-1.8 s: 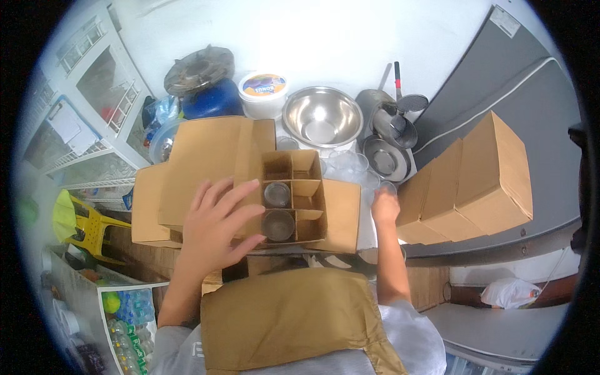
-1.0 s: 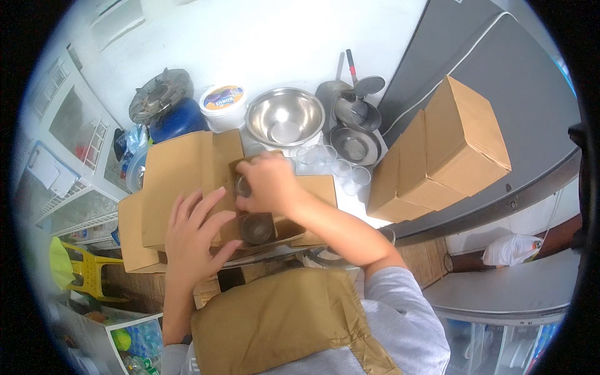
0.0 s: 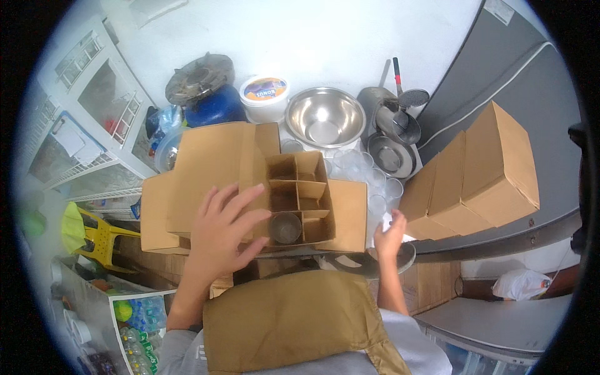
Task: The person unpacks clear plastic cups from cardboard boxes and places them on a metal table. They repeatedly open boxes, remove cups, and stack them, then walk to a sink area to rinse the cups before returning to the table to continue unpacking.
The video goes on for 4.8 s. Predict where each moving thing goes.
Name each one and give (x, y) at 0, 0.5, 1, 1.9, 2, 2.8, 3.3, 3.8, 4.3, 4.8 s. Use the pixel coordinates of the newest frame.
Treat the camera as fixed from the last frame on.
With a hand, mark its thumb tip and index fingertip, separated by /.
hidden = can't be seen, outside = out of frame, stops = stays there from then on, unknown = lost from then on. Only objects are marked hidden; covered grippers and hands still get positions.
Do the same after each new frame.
cardboard box with dividers: (297, 200) (297, 200) (305, 200) (307, 197) (303, 196) (339, 233) (103, 264) (93, 305) stops
clear cup: (285, 228) (286, 227) (400, 228) hidden hidden hidden hidden hidden hidden hidden
left hand: (260, 238)/(264, 214) (251, 229)/(260, 210) (294, 266)/(314, 223) (293, 259)/(286, 243) (289, 259)/(276, 244) (303, 314)/(271, 234) (112, 321)/(111, 301) (118, 342)/(129, 339) (174, 305)/(172, 307) (170, 257)/(160, 246)
right hand: (381, 223)/(391, 210) (288, 250)/(286, 243) (400, 243)/(407, 237) (353, 201)/(355, 190) (346, 194)/(352, 176) (344, 299)/(383, 254) (216, 303)/(203, 272) (260, 302)/(254, 288) (288, 305)/(289, 288) (278, 231)/(277, 218)

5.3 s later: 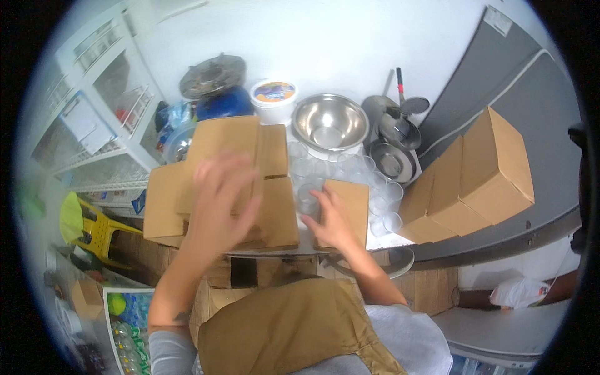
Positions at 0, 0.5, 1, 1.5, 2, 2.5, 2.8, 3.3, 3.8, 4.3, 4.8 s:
cardboard box with dividers: (344, 214) (342, 214) (341, 214) (342, 215) (331, 244) (354, 235) (318, 223) (298, 221) stops
clear cup: hidden hidden hidden (368, 234) (368, 234) (368, 234) (368, 234) (368, 234) (368, 234) (314, 218) (360, 186)
left hand: (255, 203)/(256, 171) (335, 244)/(327, 212) (339, 248)/(325, 212) (315, 230)/(308, 229) (296, 263)/(292, 257) (313, 269)/(311, 267) (293, 263)/(287, 257) (273, 265)/(262, 252) (262, 263)/(278, 255) (265, 255)/(285, 249) (261, 259)/(274, 248)
right hand: (305, 217)/(315, 191) (359, 240)/(365, 225) (351, 242)/(359, 225) (360, 239)/(369, 226) (349, 258)/(351, 243) (371, 263)/(365, 243) (343, 242)/(340, 222) (320, 234)/(318, 216) (328, 232)/(333, 214) (302, 227)/(304, 227) (364, 185)/(361, 182)

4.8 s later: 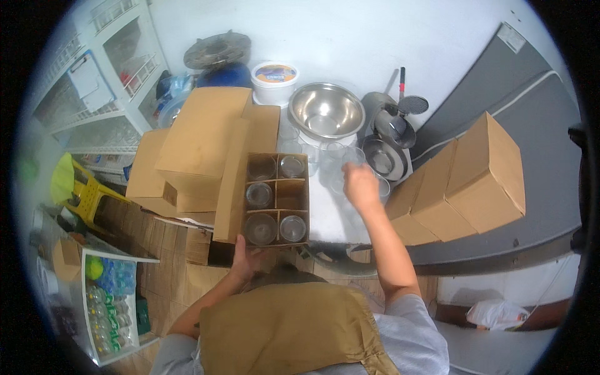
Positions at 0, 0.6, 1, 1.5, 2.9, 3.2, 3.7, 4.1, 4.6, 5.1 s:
clear cup: (262, 168) (262, 168) (274, 162) (322, 178) hidden hidden hidden hidden hidden hidden
clear cup: (260, 229) (260, 229) (260, 229) (260, 229) (337, 196) (336, 189) stops
clear cup: (292, 167) (292, 167) (292, 167) (292, 167) (292, 167) (292, 167) (294, 164) (348, 201) (306, 191) hidden
right hand: (350, 174)/(348, 172) (266, 182)/(260, 176) (282, 156)/(279, 149) (317, 185)/(316, 182) (331, 207)/(332, 202) (326, 192)/(325, 179) (304, 173)/(288, 148) (338, 214)/(355, 179) (293, 208)/(314, 191) (274, 203)/(262, 190)

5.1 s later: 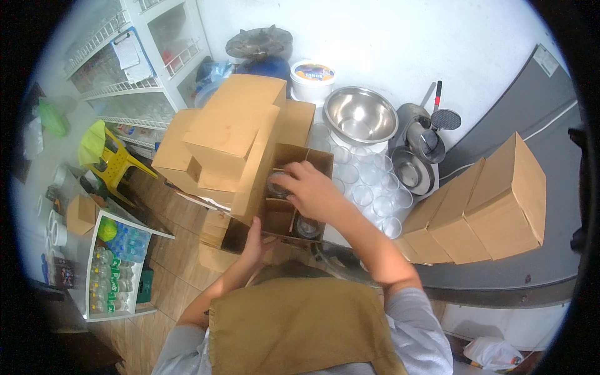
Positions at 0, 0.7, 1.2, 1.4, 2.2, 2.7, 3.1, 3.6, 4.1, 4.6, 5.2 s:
cardboard box with dividers: (294, 192) (290, 196) (292, 192) (293, 192) (302, 203) (301, 199) (232, 218) (136, 266) (80, 270) (74, 236) (74, 233)
clear cup: (278, 184) (304, 157) (346, 223) (340, 216) (342, 214) (344, 213) (344, 213) hidden hidden hidden hidden
clear cup: (308, 226) (308, 226) (308, 226) (308, 226) (312, 238) (404, 217) (356, 235) hidden hidden hidden hidden
left hand: (252, 214)/(261, 210) (248, 214)/(263, 209) (249, 216)/(261, 211) (250, 215)/(263, 211) (262, 236)/(275, 229) (260, 231)/(274, 221) (186, 275)/(207, 244) (145, 309)/(159, 282) (84, 285)/(91, 276) (76, 248)/(67, 264) (83, 226)/(77, 224)
right hand: (293, 195)/(282, 180) (317, 177)/(328, 128) (331, 235)/(352, 216) (330, 226)/(351, 214) (320, 250)/(308, 231) (391, 246)/(407, 204) (341, 247)/(360, 228) (354, 226)/(372, 213) (343, 239)/(355, 231) (271, 247)/(280, 235) (278, 270)/(287, 251)

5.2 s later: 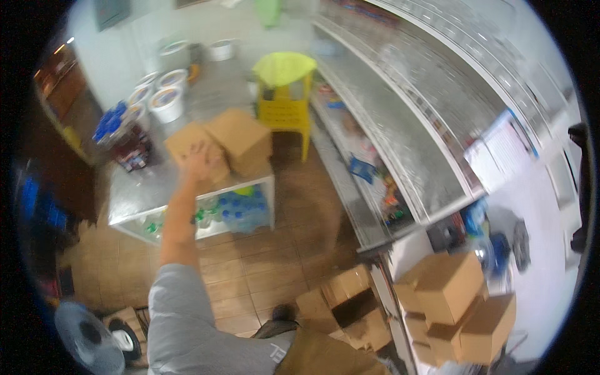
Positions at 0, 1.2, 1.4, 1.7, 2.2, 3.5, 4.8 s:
cardboard box with dividers: (195, 150) (244, 218) stops
cardboard box with dividers: (487, 328) (473, 297) (476, 299) (481, 305) (479, 303) (474, 300) (482, 309)
left hand: (219, 159)/(208, 143) (487, 349)/(512, 322) (480, 351)/(510, 322) (486, 341)/(513, 324) (487, 342)/(503, 335) (472, 284)/(468, 275) (479, 292)/(478, 279)
right hand: (370, 363)/(386, 355) (511, 303)/(511, 297) (511, 302)/(508, 301) (518, 300)/(520, 291) (513, 305)/(510, 295) (461, 346)/(462, 340) (481, 351)/(489, 345)

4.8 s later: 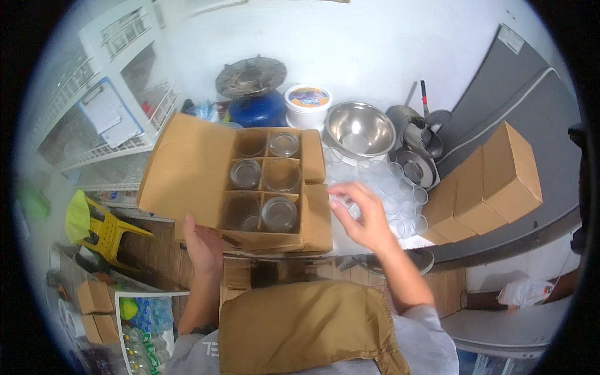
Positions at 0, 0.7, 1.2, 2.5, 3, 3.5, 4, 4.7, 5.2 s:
clear cup: (282, 175) (314, 155) (350, 223) (342, 216) (342, 216) (342, 216) (342, 216) (342, 216) hidden
clear cup: (242, 213) (241, 207) (226, 191) (350, 239) (355, 234) stops
clear cup: (249, 143) (249, 143) (249, 143) (249, 143) (249, 143) (247, 136) (246, 127) (383, 256) (376, 251)
left hand: (184, 213)/(193, 194) (245, 232)/(249, 222) (218, 206)/(221, 202) (327, 291)/(341, 265) (243, 197)/(243, 178) (256, 179)/(247, 157) (243, 198)/(237, 165) (358, 281)/(372, 255) (365, 196)/(364, 187)
right hand: (331, 208)/(329, 194) (355, 166)/(345, 160) (354, 237)/(348, 231) (336, 247)/(358, 240) (343, 250)/(359, 244) (279, 151)/(264, 142) (264, 132)/(257, 132) (388, 269)/(383, 260) (377, 267)/(373, 257)

